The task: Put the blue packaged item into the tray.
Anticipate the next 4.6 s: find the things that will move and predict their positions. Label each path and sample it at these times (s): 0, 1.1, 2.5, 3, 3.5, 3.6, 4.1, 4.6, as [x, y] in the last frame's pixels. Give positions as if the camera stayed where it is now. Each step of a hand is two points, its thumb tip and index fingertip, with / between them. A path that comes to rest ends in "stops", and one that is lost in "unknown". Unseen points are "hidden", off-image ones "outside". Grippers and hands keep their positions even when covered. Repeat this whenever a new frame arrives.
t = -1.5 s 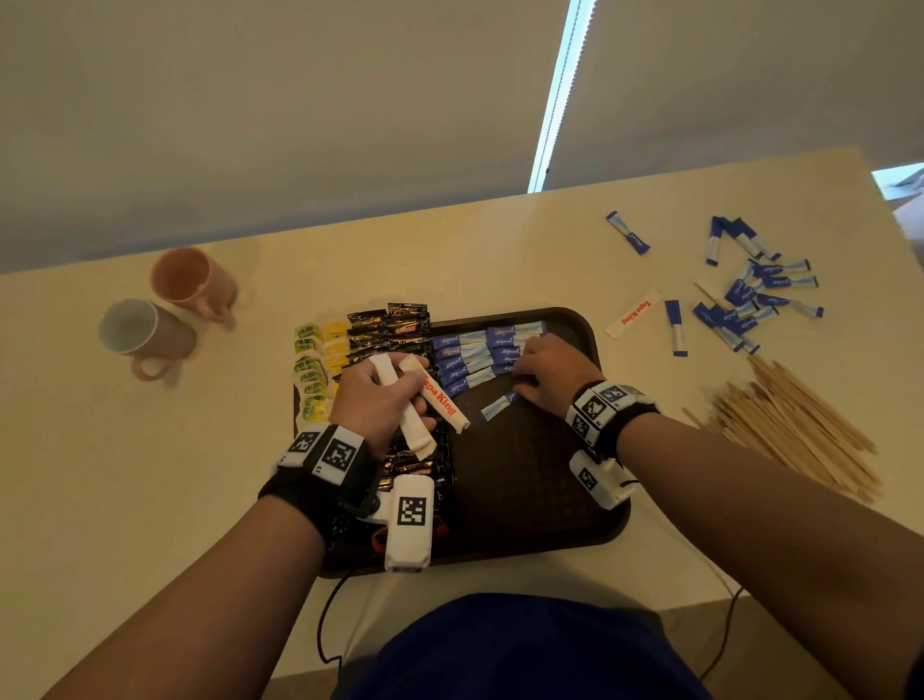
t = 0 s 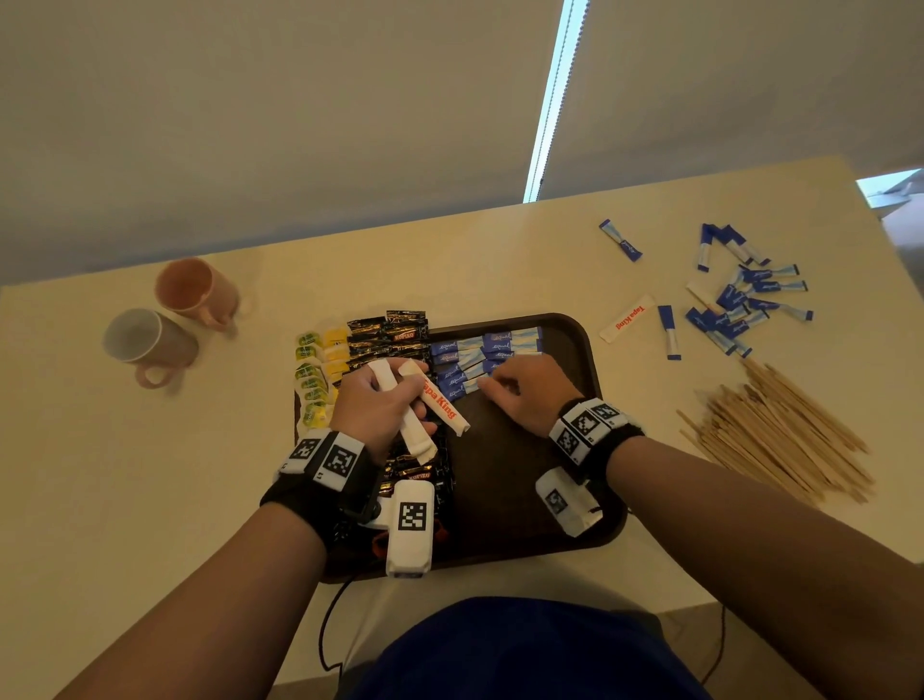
blue sachet: [478, 382] [514, 388] [514, 388] [514, 388] [514, 388] [514, 388] [514, 388] hidden
white sachet with red lettering: [435, 397] [562, 360] stops
white sachet with red lettering: [403, 408] [411, 414] [439, 360] [452, 371] [498, 359] [549, 358] [557, 359] [552, 345]
white sachet with red lettering: hidden hidden [439, 403] [421, 410] [421, 429] [418, 431] [421, 431] [434, 389]
left hand: [418, 376]/[427, 369] [433, 373]/[434, 371] [423, 370]/[434, 354] [413, 346]/[439, 365] [430, 365]/[446, 363] [428, 366]/[444, 366] [430, 366]/[446, 368] [422, 362]/[418, 325]
right hand: [478, 377]/[495, 395] [561, 373]/[568, 380] [464, 380]/[458, 375] [469, 377]/[456, 350] [509, 364]/[508, 362] [553, 359]/[557, 365] [559, 358]/[565, 360] [442, 400]/[448, 410]

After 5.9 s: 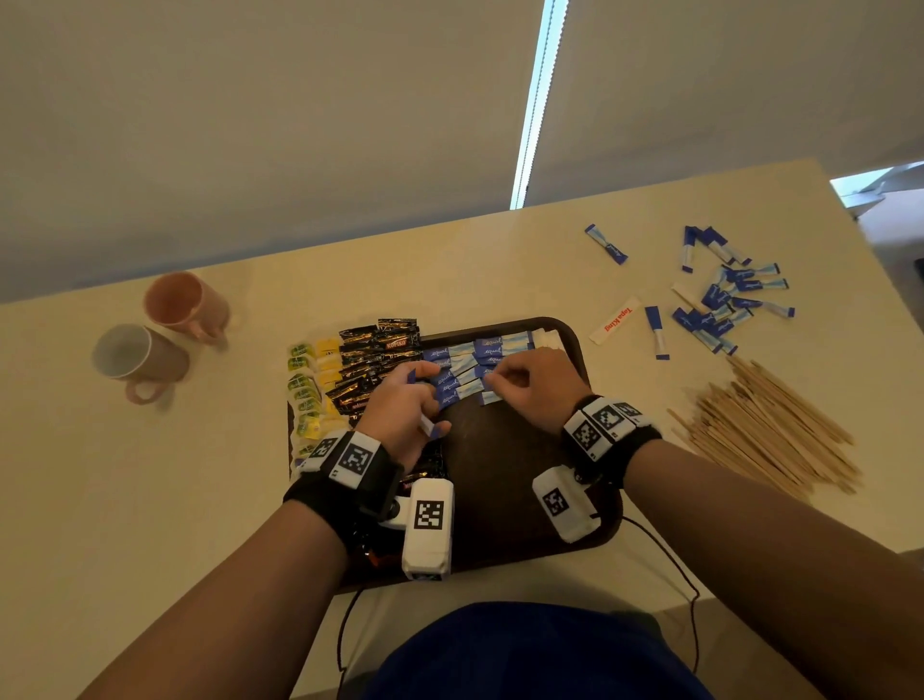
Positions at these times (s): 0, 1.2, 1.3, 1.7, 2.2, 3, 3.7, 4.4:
blue sachet: [426, 416] [428, 389] [431, 394] [446, 388] [449, 386] [465, 419] [456, 405] hidden
left hand: [433, 411]/[444, 369] [434, 382]/[449, 375] [437, 386]/[461, 383] [449, 386]/[461, 391] [446, 388]/[440, 377] [391, 372]/[395, 364] [398, 381]/[403, 373] [511, 387]/[515, 378]
right hand: [485, 372]/[490, 381] [463, 380]/[456, 375] [471, 357]/[462, 352] [456, 372]/[456, 364] [459, 384]/[455, 373] [476, 418]/[481, 415] [469, 401]/[477, 395] [640, 331]/[663, 319]

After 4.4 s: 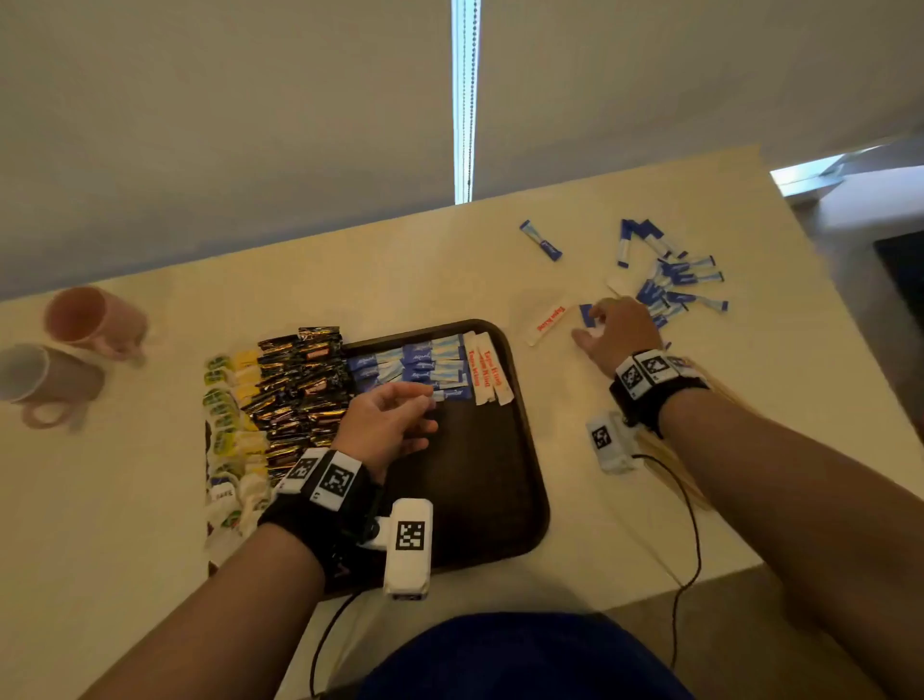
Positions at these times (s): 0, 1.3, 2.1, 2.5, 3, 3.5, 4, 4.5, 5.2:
bunch of blue sachets: [667, 293] [622, 262] [398, 370] [369, 383] [355, 405] [359, 402] [360, 404] [344, 409] [327, 413]
blue sachet: hidden hidden hidden hidden [355, 416] [397, 391] [459, 376] [418, 418] [412, 420]
left hand: [425, 397]/[431, 387] [542, 326]/[543, 332] [409, 346]/[436, 352] [392, 388]/[412, 374] [370, 398]/[391, 384] [374, 392]/[394, 392] [373, 391]/[400, 396] [358, 398]/[386, 404] [344, 401]/[369, 405]
right hand: [570, 330]/[595, 317] [625, 272]/[627, 280] [443, 387]/[410, 360] [405, 358]/[394, 352] [416, 374]/[413, 367] [446, 368]/[444, 368] [498, 357]/[501, 355] [442, 401]/[451, 397] [426, 394]/[422, 383]

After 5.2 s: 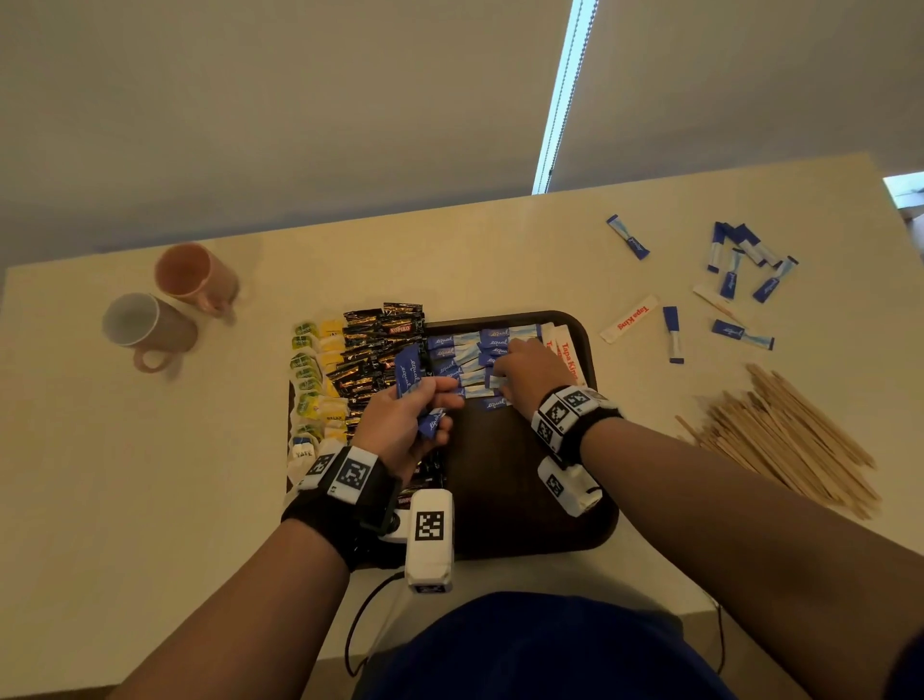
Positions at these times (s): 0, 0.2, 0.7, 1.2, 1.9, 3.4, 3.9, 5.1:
bunch of blue sachets: [416, 388] [411, 388] [415, 387] [420, 388] [421, 386] [440, 381] [396, 382] [415, 416]
blue sachet: hidden hidden hidden hidden hidden [465, 341] hidden [483, 383]
left hand: [433, 378]/[455, 385] [427, 378]/[451, 386] [430, 376]/[454, 384] [436, 379]/[459, 386] [437, 375]/[463, 383] [448, 372]/[476, 382] [403, 371]/[433, 379] [418, 385]/[440, 385]
right hand: [500, 381]/[494, 369] [499, 384]/[492, 370] [503, 352]/[499, 346] [524, 368]/[529, 363] [503, 400]/[500, 383] [455, 342]/[458, 350] [461, 345]/[459, 345] [483, 383]/[491, 385]

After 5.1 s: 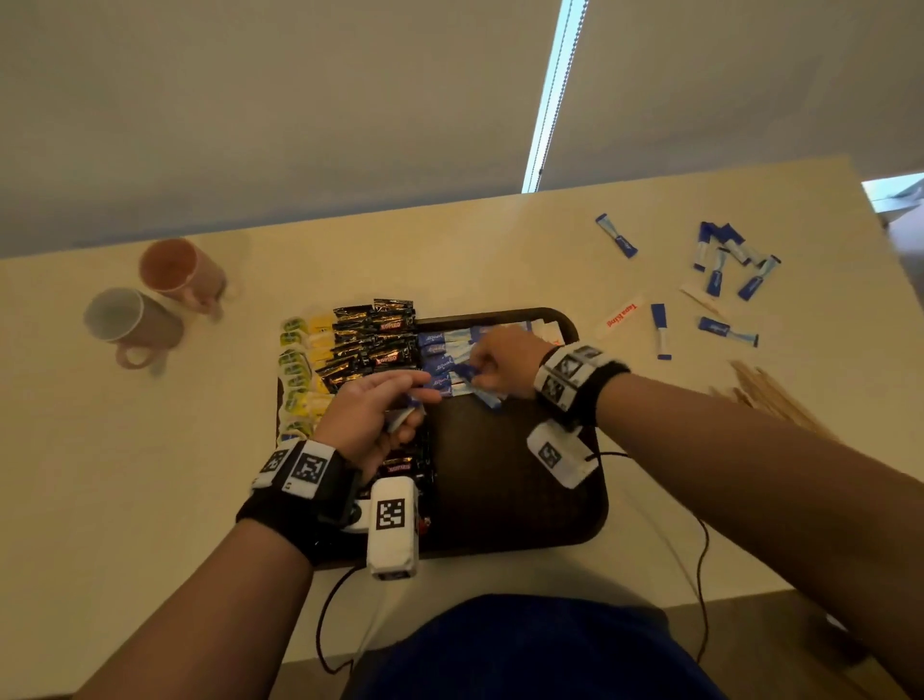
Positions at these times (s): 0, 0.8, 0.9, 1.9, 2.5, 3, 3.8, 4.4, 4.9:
bunch of blue sachets: [406, 410] [400, 403] [400, 403] [419, 395] [439, 379] hidden hidden hidden hidden
blue sachet: [474, 378] [448, 405] [448, 404] [464, 408] hidden hidden hidden hidden hidden
blue sachet: hidden hidden hidden [449, 371] [474, 375] [467, 385] [517, 376] [518, 420] [504, 409]
left hand: [409, 379]/[431, 379] [402, 372]/[424, 373] [402, 371]/[424, 372] [422, 393]/[440, 357] [435, 376]/[439, 366] [460, 391]/[460, 380] [445, 380]/[456, 374] [438, 369]/[453, 366] [431, 371]/[448, 368]
right hand: [473, 378]/[481, 380] [465, 408]/[462, 397] [463, 408]/[460, 395] [474, 384]/[472, 370] [494, 377]/[491, 362] [475, 394]/[475, 368] [537, 371]/[539, 366] [532, 401]/[545, 391] [514, 406]/[508, 398]

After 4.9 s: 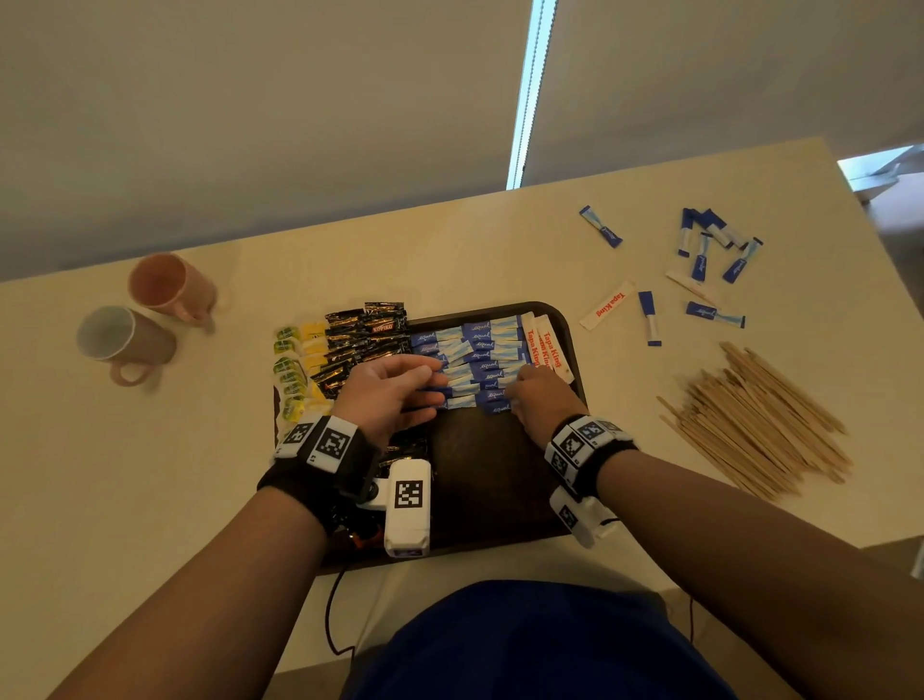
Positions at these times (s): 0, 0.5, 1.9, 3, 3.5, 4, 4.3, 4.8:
white sachet with red lettering: [608, 305] [608, 305] [548, 342] [542, 372] [542, 372] [542, 372] [542, 372] [531, 367]
white sachet with red lettering: [690, 287] [690, 287] [690, 287] [674, 271] [549, 318] [528, 340] [557, 347] [545, 325]
left hand: [425, 370]/[441, 366] [430, 370]/[444, 365] [462, 366]/[476, 363] [498, 356]/[509, 354] [510, 352]/[518, 345] [514, 375]/[514, 369] [495, 383]/[504, 377] [491, 374]/[502, 369]
right hand: [510, 400]/[504, 393] [550, 337]/[549, 339] [546, 349]/[554, 346] [679, 276]/[686, 280] [550, 301]/[542, 301] [528, 314]/[521, 311] [547, 335]/[549, 315] [529, 388]/[539, 361]

